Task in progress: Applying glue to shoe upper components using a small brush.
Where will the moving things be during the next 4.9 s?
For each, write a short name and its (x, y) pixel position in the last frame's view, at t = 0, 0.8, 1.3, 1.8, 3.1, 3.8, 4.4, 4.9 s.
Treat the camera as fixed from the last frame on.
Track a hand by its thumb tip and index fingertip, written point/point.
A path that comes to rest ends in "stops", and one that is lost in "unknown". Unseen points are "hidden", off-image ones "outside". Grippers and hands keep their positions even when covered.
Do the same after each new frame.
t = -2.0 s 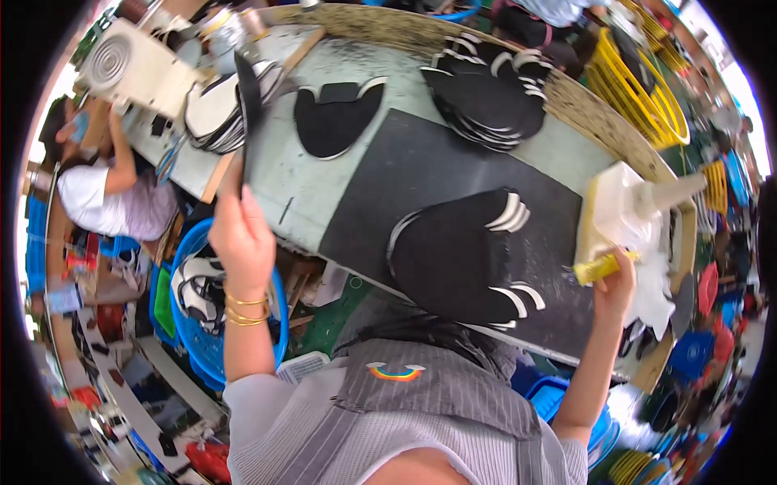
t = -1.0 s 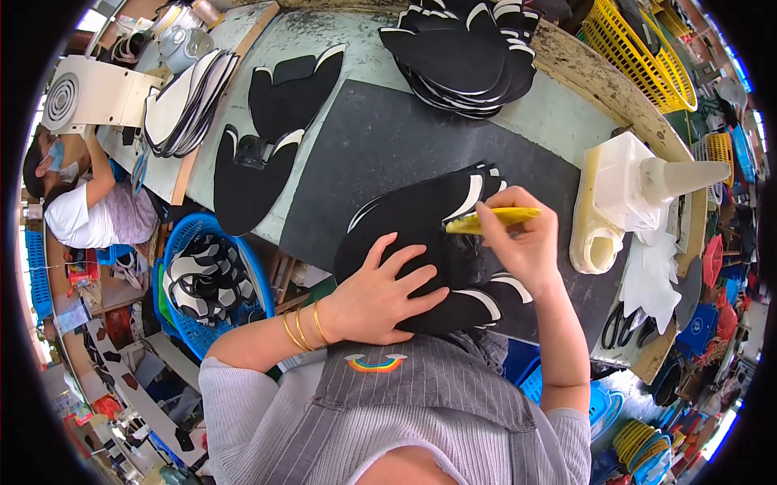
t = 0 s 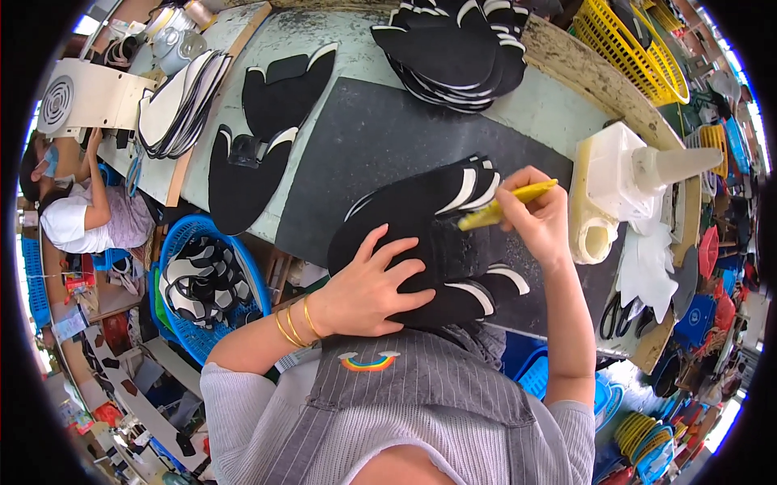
yellow glue brush: (505, 205) (547, 232) (495, 206) (521, 246) (610, 261) (490, 203) (527, 254) (620, 276)
black shoe upper with white tips: (398, 236) (332, 50) (344, 75) stops
left hand: (394, 325)/(430, 298) (330, 126)/(344, 76) (399, 310)/(435, 267) (405, 317)/(429, 272) (397, 309)/(427, 273) (407, 309)/(430, 270) (405, 312)/(423, 275) (379, 292)/(415, 267)
right hand: (495, 195)/(501, 198) (551, 221)/(551, 223) (487, 199)/(494, 206) (515, 234)/(518, 237) (618, 240)/(615, 245) (478, 191)/(487, 199) (516, 242)/(523, 248) (609, 261)/(614, 262)

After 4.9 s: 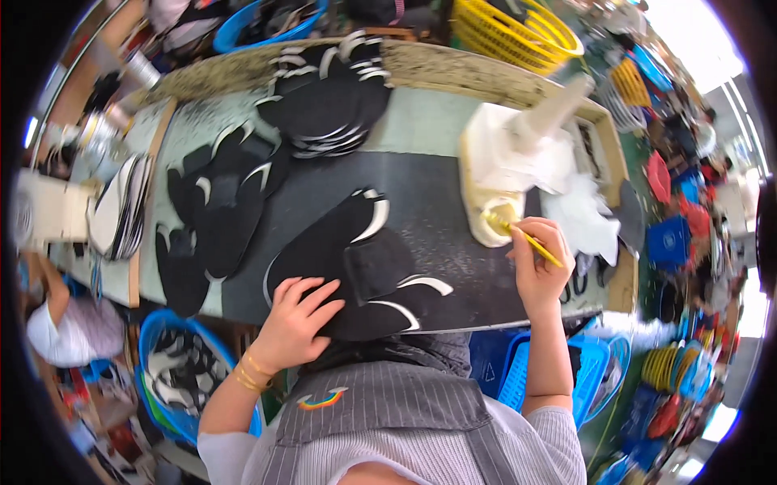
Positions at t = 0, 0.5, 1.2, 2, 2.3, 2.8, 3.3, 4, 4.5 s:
yellow glue brush: (529, 240) (499, 242) stops
black shoe upper with white tips: (318, 267) (298, 257) (335, 311) (354, 320) stops
small black fabric patch: hidden (596, 359) (566, 364) (374, 325) (361, 282) stops
left hand: (318, 335)/(338, 304) (280, 315)/(308, 287) (353, 353)/(359, 325) (355, 326)/(354, 322) (334, 283)/(327, 284) (335, 285)/(328, 287) (336, 287)/(327, 286) (364, 332)/(361, 291) (366, 326)/(364, 279)
right hand: (513, 231)/(518, 230) (560, 345)/(564, 347) (551, 376)/(553, 377) (399, 322)/(396, 300) (392, 284)/(400, 264) (393, 287)/(408, 272) (390, 285)/(406, 271) (384, 293)/(403, 275) (418, 318)/(429, 308)

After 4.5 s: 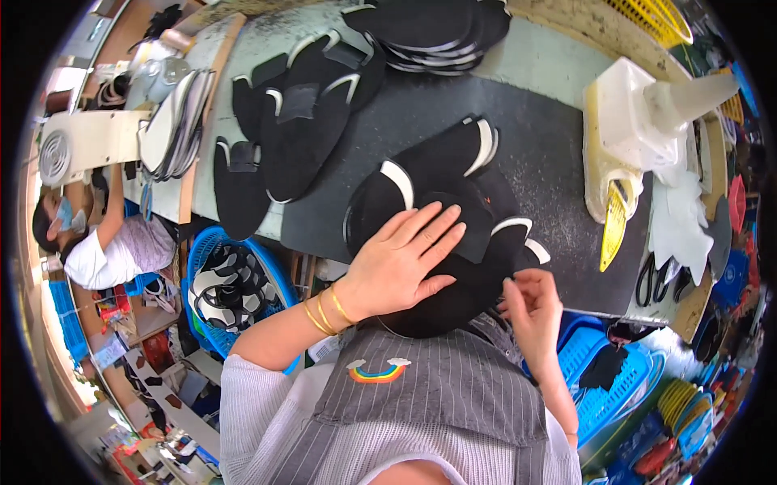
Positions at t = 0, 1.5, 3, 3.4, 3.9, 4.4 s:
yellow glue brush: (613, 226) (613, 226) (562, 216) (494, 180) (500, 226) (558, 177)
black shoe upper with white tips: (435, 273) (255, 56) (245, 66) stops
small black fabric patch: (461, 228) (256, 17) (256, 33) stops
left hand: (448, 282)/(461, 229) (235, 57)/(222, 59) (422, 284)/(445, 257) (424, 303)/(457, 265) (422, 300)/(454, 272) (413, 285)/(440, 266)
right hand: (505, 286)/(519, 278) (474, 260)/(477, 252) (568, 202)/(558, 195) (487, 171)/(484, 174) (488, 225)/(488, 222) (562, 156)/(553, 156)

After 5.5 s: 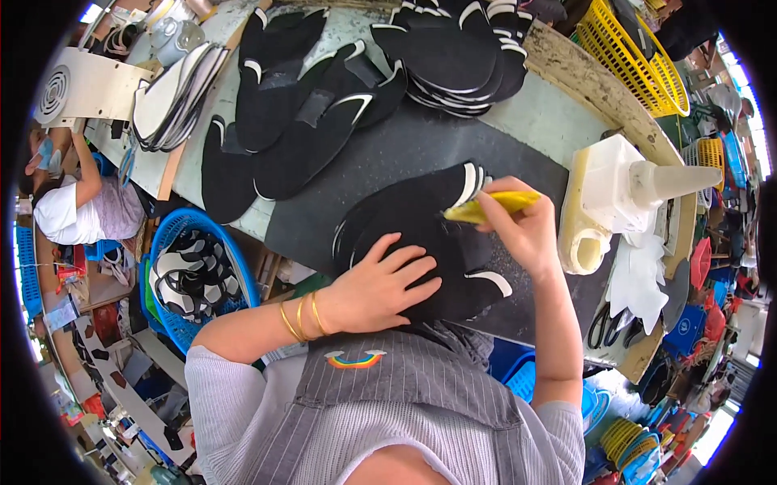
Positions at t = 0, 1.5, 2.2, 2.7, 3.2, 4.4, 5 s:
yellow glue brush: (490, 206) (534, 260) (484, 250) (542, 238) (500, 243) (495, 217) (472, 273)
black shoe upper with white tips: (407, 236) (229, 129) (239, 165) stops
black shoe upper with white tips: hidden (397, 236) (397, 236) (410, 264) (298, 202) stops
left hand: (402, 326)/(437, 285) (241, 180)/(242, 151) (389, 313)/(413, 276) (378, 280)/(419, 260) (366, 288)/(384, 242) (382, 311)/(410, 278) (381, 303)/(409, 275)
right hand: (479, 199)/(478, 200) (535, 248)/(533, 245) (473, 245)/(478, 245) (547, 220)/(546, 222) (494, 232)/(495, 229) (490, 216)/(494, 217) (461, 265)/(469, 265)

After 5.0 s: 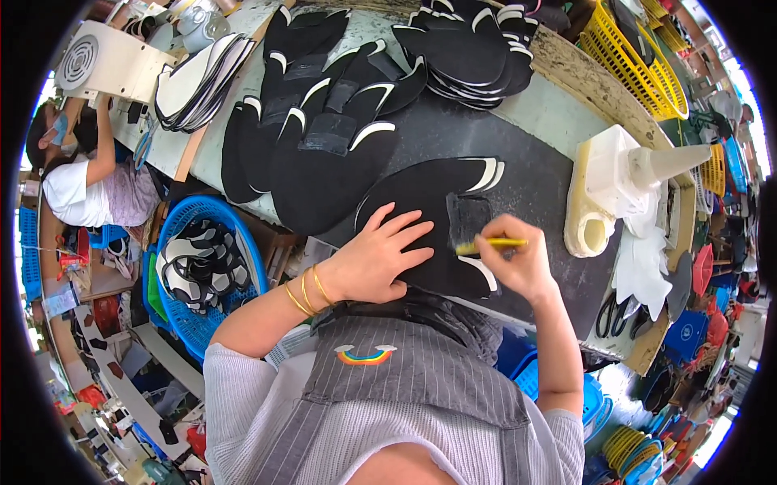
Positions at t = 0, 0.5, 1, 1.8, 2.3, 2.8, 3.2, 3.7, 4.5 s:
yellow glue brush: (490, 245) (621, 232) (559, 248) (497, 248) (510, 208) (580, 248) (631, 272) (623, 254) (492, 200)
black shoe upper with white tips: (413, 216) (430, 127) (363, 31) (363, 31) (363, 31) (363, 31) hidden hidden hidden
black shoe upper with white tips: hidden (416, 217) (416, 217) (416, 217) (416, 217) (409, 219) outside (356, 31) (334, 31)
left hand: (399, 281)/(427, 252) (377, 170)/(390, 147) (435, 84)/(440, 55) (409, 293)/(441, 252) (401, 295)/(439, 258) (404, 287)/(429, 250) (310, 65)/(313, 63) (368, 30)/(369, 9) (405, 293)/(434, 264)
right hand: (479, 240)/(486, 240) (641, 225)/(632, 226) (558, 241)/(557, 239) (484, 245)/(491, 246) (504, 206)/(508, 205) (584, 238)/(584, 240) (643, 266)/(638, 264) (634, 239)/(627, 243) (481, 192)/(487, 198)

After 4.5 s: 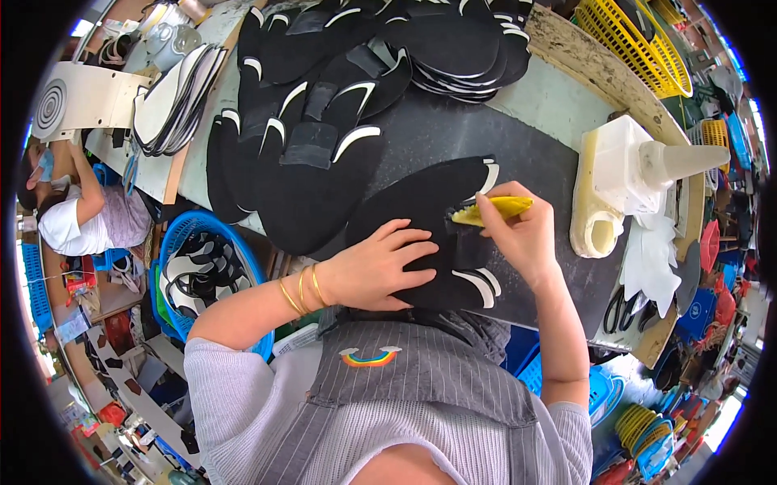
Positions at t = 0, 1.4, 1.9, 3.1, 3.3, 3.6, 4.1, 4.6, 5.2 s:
yellow glue brush: (490, 210) (512, 218) (534, 256) (502, 214) (495, 214) (497, 240) (502, 205) (578, 254) (618, 242)
black shoe upper with white tips: (407, 224) (407, 224) (408, 239) (282, 92) (282, 92) (282, 92) (282, 92) (282, 92) hidden
black shoe upper with white tips: hidden hidden hidden (411, 227) (411, 227) (411, 227) (411, 227) (411, 242) (250, 112)
left hand: (404, 307)/(432, 278) (398, 285)/(436, 274) (409, 284)/(443, 270) (401, 306)/(433, 269) (407, 308)/(436, 271) (406, 299)/(434, 264) (402, 305)/(432, 265) (414, 300)/(430, 276) (297, 156)/(288, 125)
right hand: (478, 201)/(486, 206) (501, 214)/(503, 214) (529, 255)/(533, 254) (488, 202)/(493, 208) (480, 206)/(488, 213) (483, 234)/(491, 236) (492, 203)/(498, 201) (581, 245)/(580, 245) (619, 223)/(613, 232)

